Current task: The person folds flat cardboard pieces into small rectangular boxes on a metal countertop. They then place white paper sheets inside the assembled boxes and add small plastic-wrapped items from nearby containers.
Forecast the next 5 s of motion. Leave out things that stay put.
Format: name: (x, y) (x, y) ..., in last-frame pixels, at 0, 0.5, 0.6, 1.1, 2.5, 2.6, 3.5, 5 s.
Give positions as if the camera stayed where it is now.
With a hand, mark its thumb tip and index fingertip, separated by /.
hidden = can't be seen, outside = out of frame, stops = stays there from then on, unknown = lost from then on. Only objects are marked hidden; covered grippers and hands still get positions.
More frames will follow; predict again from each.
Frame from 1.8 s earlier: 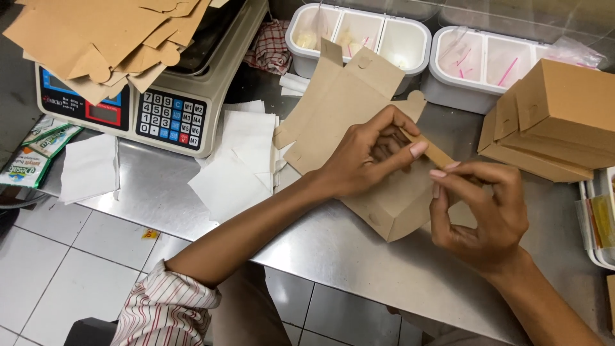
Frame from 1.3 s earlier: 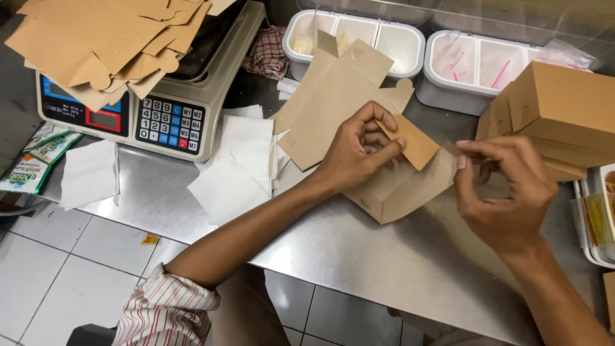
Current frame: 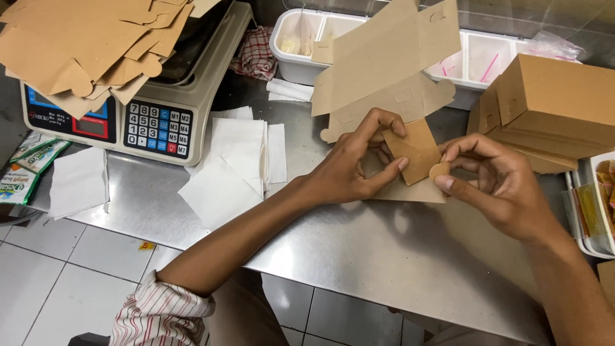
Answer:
brown cardboard box: (394, 106) (408, 102) (410, 103) (406, 113) (386, 135) (388, 135) (417, 90) (398, 127)
left hand: (406, 162)/(401, 136) (410, 164)/(401, 124) (413, 165)/(403, 133) (412, 161)/(420, 145) (403, 162)/(386, 127) (396, 155)/(406, 112) (408, 153)/(415, 140) (408, 165)/(402, 156)
right hand: (440, 183)/(445, 170) (437, 170)/(449, 162) (436, 167)/(451, 160) (441, 158)/(440, 144) (426, 157)/(450, 125) (431, 164)/(446, 126) (465, 173)/(477, 157) (433, 155)/(440, 157)

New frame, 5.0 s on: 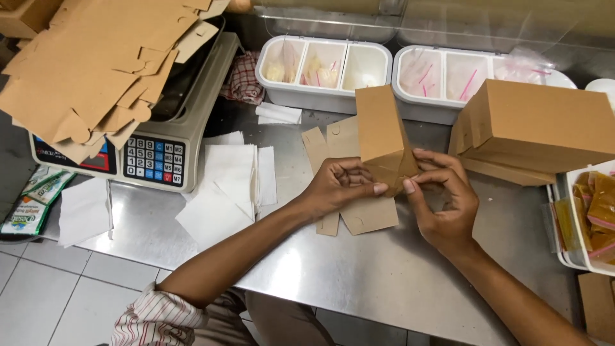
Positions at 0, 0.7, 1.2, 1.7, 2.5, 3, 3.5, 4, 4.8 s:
brown cardboard box: (375, 154) (371, 156) (365, 132) (377, 126) (383, 150) (417, 107) (407, 131) (411, 58) (432, 40)
left hand: (385, 190)/(380, 181) (388, 191)/(391, 171) (376, 190)/(372, 181) (369, 181)/(377, 177) (391, 194)/(404, 164) (431, 125)/(433, 126) (424, 145)/(434, 149) (417, 48)/(420, 26) (430, 72)/(430, 56)
right hand: (409, 179)/(415, 181) (416, 179)/(413, 171) (440, 185)/(430, 169) (471, 171)/(450, 133) (428, 171)/(422, 163) (473, 133)/(438, 76) (488, 126)/(441, 118) (534, 24)/(511, 47) (476, 49)/(482, 58)

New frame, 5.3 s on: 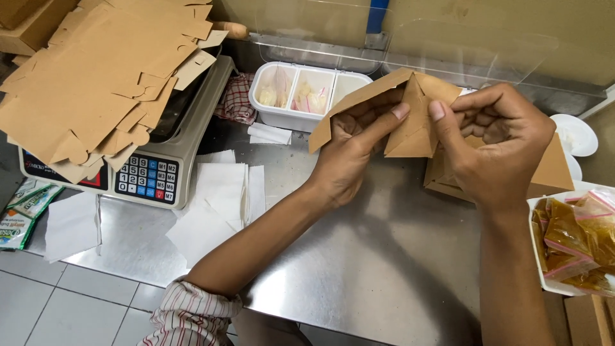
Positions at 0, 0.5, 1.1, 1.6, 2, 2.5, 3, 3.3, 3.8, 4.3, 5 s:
brown cardboard box: (399, 108) (399, 109) (373, 107) (361, 141) (353, 204) (344, 206) (334, 214) (333, 218) (335, 224) (332, 223) (329, 218)
left hand: (400, 111)/(401, 93) (415, 121)/(408, 100) (374, 159)/(382, 171) (362, 194)/(383, 190) (374, 286)/(370, 250) (351, 257)/(353, 242) (356, 269)/(352, 258) (357, 269)/(355, 262) (363, 274)/(362, 266) (365, 282)/(357, 264) (359, 269)/(350, 265)
right hand: (436, 98)/(453, 111) (477, 85)/(471, 123) (448, 106)/(440, 92) (393, 217)/(378, 159) (410, 263)/(405, 250) (399, 263)/(399, 258) (395, 267)/(392, 263) (389, 268)/(391, 265) (375, 270)/(381, 270) (370, 269)/(372, 267) (359, 266)/(379, 247)

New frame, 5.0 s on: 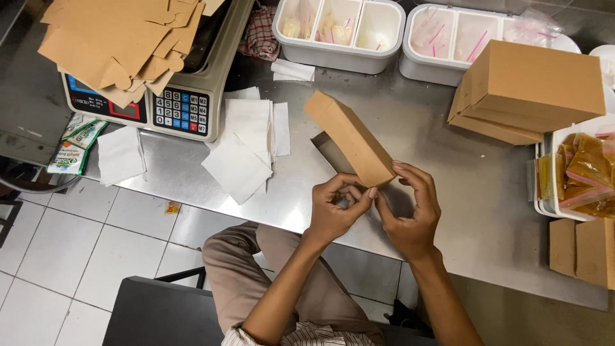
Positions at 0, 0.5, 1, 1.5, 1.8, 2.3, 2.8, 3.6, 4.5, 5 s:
brown cardboard box: (350, 144) (352, 154) (378, 137) (373, 152) (391, 152) (395, 134) (398, 144) (396, 145) (398, 149) (399, 151)
left hand: (376, 191)/(368, 188) (376, 196)/(366, 183) (330, 156)/(299, 133) (314, 152)/(311, 144) (333, 162)/(335, 159) (340, 164)/(343, 159) (352, 174)/(351, 165) (348, 170)/(346, 163) (351, 174)/(352, 169) (350, 172)/(353, 166)
right hand: (376, 188)/(397, 169) (387, 186)/(407, 161) (424, 119)/(424, 92) (411, 157)/(422, 152) (381, 195)/(363, 188) (390, 163)/(391, 164) (369, 171)/(370, 170) (365, 176)/(372, 174) (363, 179)/(367, 175) (361, 181)/(363, 175)

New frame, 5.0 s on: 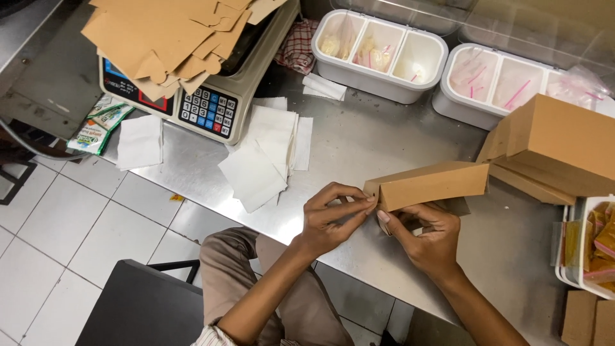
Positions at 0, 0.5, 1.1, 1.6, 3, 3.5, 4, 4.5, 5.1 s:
brown cardboard box: (426, 192) (426, 193) (421, 198) (430, 208) (431, 207) (432, 208) (426, 204) (401, 169) (396, 168)
left hand: (371, 204)/(376, 200) (369, 205)/(372, 202) (365, 198)/(363, 188) (377, 207)/(375, 199) (371, 197)/(374, 195) (374, 202)/(379, 201) (370, 190)/(373, 185) (365, 136)/(362, 139) (360, 130)/(353, 130)
right hand: (380, 214)/(383, 209) (380, 217)/(381, 210) (386, 209)/(383, 200) (384, 208)/(384, 209) (386, 209)/(389, 210) (382, 208)/(386, 210) (389, 214)/(383, 205) (372, 220)/(364, 212) (365, 222)/(365, 221)

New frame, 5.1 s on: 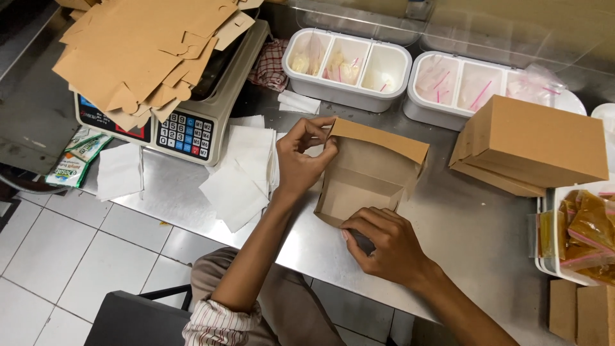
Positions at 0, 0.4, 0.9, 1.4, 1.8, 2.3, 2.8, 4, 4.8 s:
brown cardboard box: (370, 175) (369, 174) (367, 162) (371, 143) stops
white paper sheet: (250, 152) (250, 152) (250, 152) (250, 152) (250, 157) (249, 162) (250, 161) (372, 154) (376, 167)
left hand: (332, 142)/(324, 142) (337, 135)/(332, 120) (334, 132)/(334, 115) (326, 126)/(333, 119) (267, 140)/(280, 123) (250, 138)/(260, 125) (249, 127)/(256, 123) (335, 145)/(339, 132) (328, 203)/(331, 189)
right hand: (345, 231)/(345, 230) (345, 233)/(340, 234) (347, 219)/(343, 219) (353, 195)/(345, 191) (352, 191)/(348, 174) (356, 195)/(346, 186) (359, 191)/(349, 183) (402, 160)/(402, 160) (404, 163)/(404, 159)

